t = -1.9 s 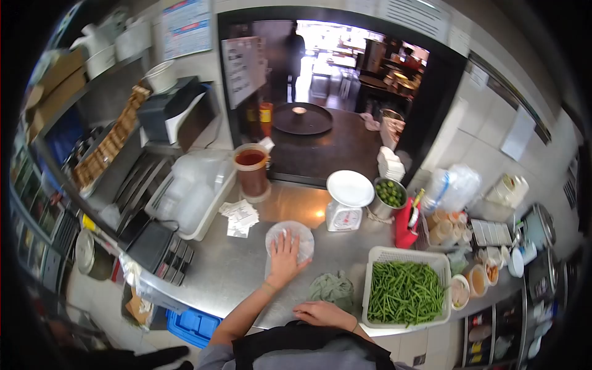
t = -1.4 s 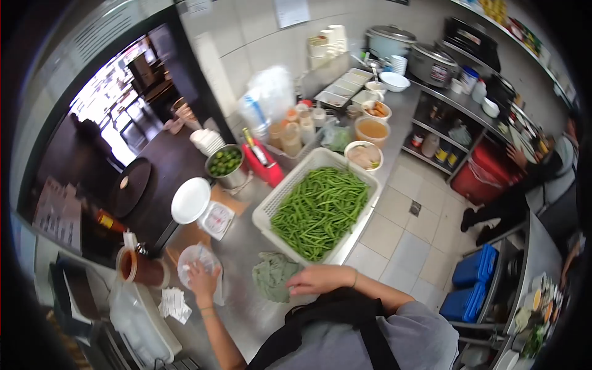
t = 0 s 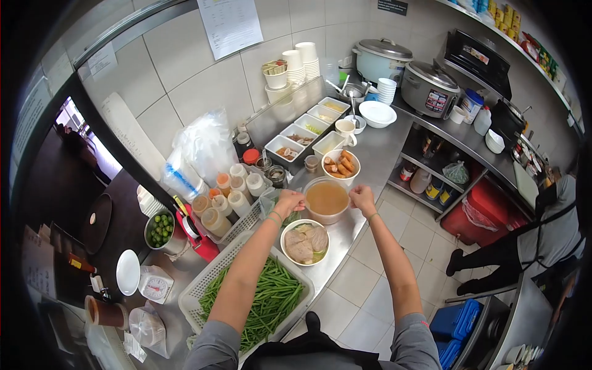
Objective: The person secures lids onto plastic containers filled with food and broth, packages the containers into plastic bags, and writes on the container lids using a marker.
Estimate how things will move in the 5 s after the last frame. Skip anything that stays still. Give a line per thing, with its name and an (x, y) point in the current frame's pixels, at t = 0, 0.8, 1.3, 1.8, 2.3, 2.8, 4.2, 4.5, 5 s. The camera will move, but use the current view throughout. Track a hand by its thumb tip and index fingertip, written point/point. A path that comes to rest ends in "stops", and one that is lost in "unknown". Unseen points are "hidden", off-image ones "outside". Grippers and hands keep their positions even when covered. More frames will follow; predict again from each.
clear plastic tub of broth: (327, 200) (275, 213) (173, 340) outside stops
left hand: (305, 198)/(303, 198) (237, 220)/(241, 217) (151, 359)/(158, 356) outside outside (107, 343)/(103, 342) (103, 349)/(95, 343) stops
right hand: (350, 193)/(351, 194) (303, 190)/(306, 190) (181, 318)/(179, 317) (168, 360)/(168, 359) (160, 359)/(161, 357) (104, 346)/(103, 344) (102, 340)/(103, 337) (97, 345)/(98, 342) (102, 339)/(103, 338)

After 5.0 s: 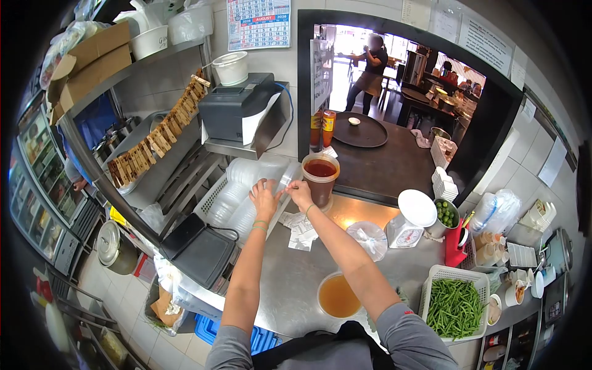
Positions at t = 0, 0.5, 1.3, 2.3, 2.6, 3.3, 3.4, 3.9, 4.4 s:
round translucent lid: hidden hidden (279, 181) (351, 247) (347, 295) (339, 293) stops
left hand: (281, 192)/(274, 183) (275, 197)/(273, 184) (269, 192)/(264, 185) (284, 232)/(293, 228) (314, 275)/(325, 277) (331, 278)/(331, 271) (332, 279)/(331, 269) (338, 283)/(342, 268) (346, 290)/(341, 268)
right hand: (286, 188)/(289, 189) (283, 190)/(283, 187) (276, 189)/(277, 188) (356, 231)/(351, 230) (368, 280)/(365, 279) (339, 288)/(348, 270) (340, 289)/(348, 270) (340, 288)/(346, 270) (348, 284)/(360, 268)

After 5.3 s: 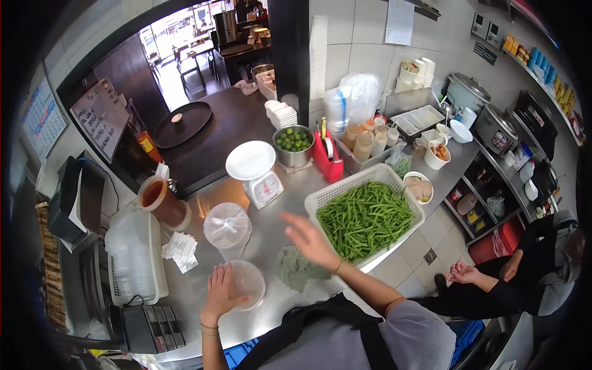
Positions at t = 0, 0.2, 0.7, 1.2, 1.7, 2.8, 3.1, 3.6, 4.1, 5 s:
strip of clear tape: hidden hidden hidden (357, 193) (355, 196) (237, 285) (236, 285) hidden hidden hidden
left hand: (253, 301)/(230, 265) (295, 258)/(286, 231) (335, 163)/(335, 169) (337, 162)/(336, 164) (329, 147)/(329, 149) (215, 289)/(213, 290) (215, 291)/(213, 293) (227, 294)/(226, 290) (260, 301)/(253, 297) (330, 186)/(331, 182)
right hand: (290, 231)/(285, 217) (337, 165)/(337, 159) (340, 159)/(348, 150) (382, 212)/(387, 209) (384, 225)/(378, 221) (264, 279)/(261, 280) (261, 279)/(261, 281) (254, 285)/(249, 273) (246, 263)/(239, 269) (333, 157)/(335, 158)

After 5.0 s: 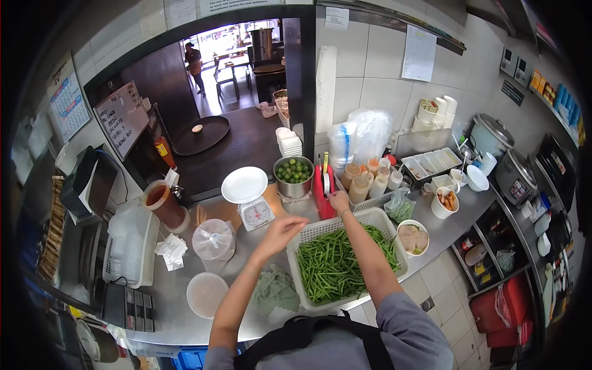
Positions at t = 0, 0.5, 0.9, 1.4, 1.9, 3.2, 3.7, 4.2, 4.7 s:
strip of clear tape: hidden (341, 228) hidden hidden hidden (197, 296) (209, 297) stops
left hand: (302, 225)/(305, 221) (328, 194)/(333, 203) (332, 200)/(328, 197) (332, 202)/(328, 202) unknown
right hand: (328, 194)/(330, 195) (351, 247)/(349, 246) (351, 254)/(349, 249) (349, 251)/(343, 252) unknown

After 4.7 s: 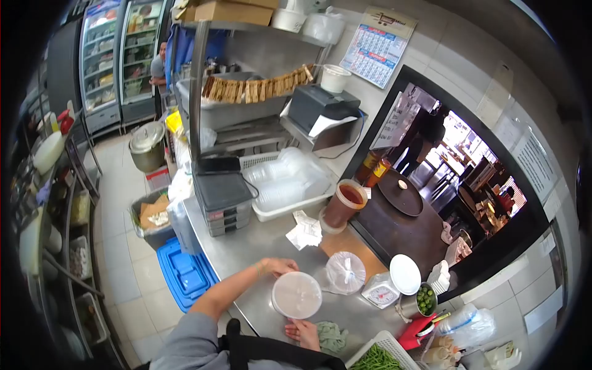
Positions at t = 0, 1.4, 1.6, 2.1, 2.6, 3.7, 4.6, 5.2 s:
clear plastic bag: hidden hidden hidden hidden hidden (421, 322) (309, 340) (312, 341)
left hand: (300, 274)/(298, 276) (284, 309)/(287, 305) (323, 333)/(332, 327) (335, 347)/(331, 343) (330, 337)/(335, 326) (422, 348)/(422, 337) (273, 328)/(276, 335) (285, 329)/(289, 331)
right hand: (295, 319)/(290, 323) (321, 340)/(321, 340) (332, 332)/(333, 331) (479, 313)/(487, 306) (527, 297)/(526, 297) (449, 352)/(462, 332) (346, 344)/(341, 344) (342, 343)/(338, 343)

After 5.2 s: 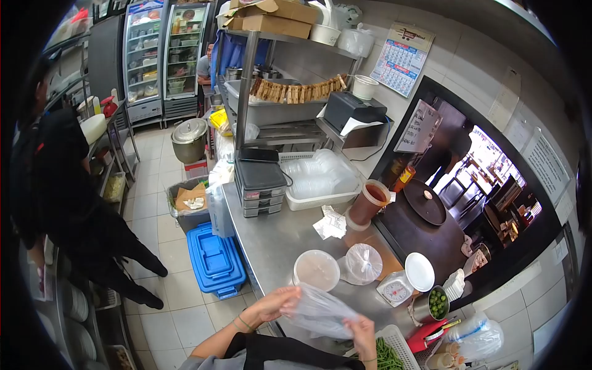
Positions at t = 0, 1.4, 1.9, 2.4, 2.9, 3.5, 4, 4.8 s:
clear plastic tub of broth: (315, 271) (315, 271) (318, 282) (330, 305) (314, 298) stops
round translucent lid: (316, 270) (316, 270) (319, 280) (333, 304) (316, 296) stops
clear plastic bag: (321, 313) (258, 291) (261, 258) (298, 283) (299, 307) (305, 305) (305, 303) (311, 298)
left hand: (298, 293)/(302, 296) (236, 295)/(239, 285) (248, 272)/(242, 253) (286, 298)/(289, 269) (294, 313)/(301, 282) (291, 294)/(297, 281) (292, 287)/(294, 282) (296, 276)/(296, 278)
right hand: (349, 321)/(345, 321) (329, 293)/(327, 293) (329, 298)/(327, 295) (352, 319)/(347, 315) (334, 312)/(330, 309) (329, 310)/(326, 311) (331, 306)/(328, 305) (335, 297)/(332, 295)

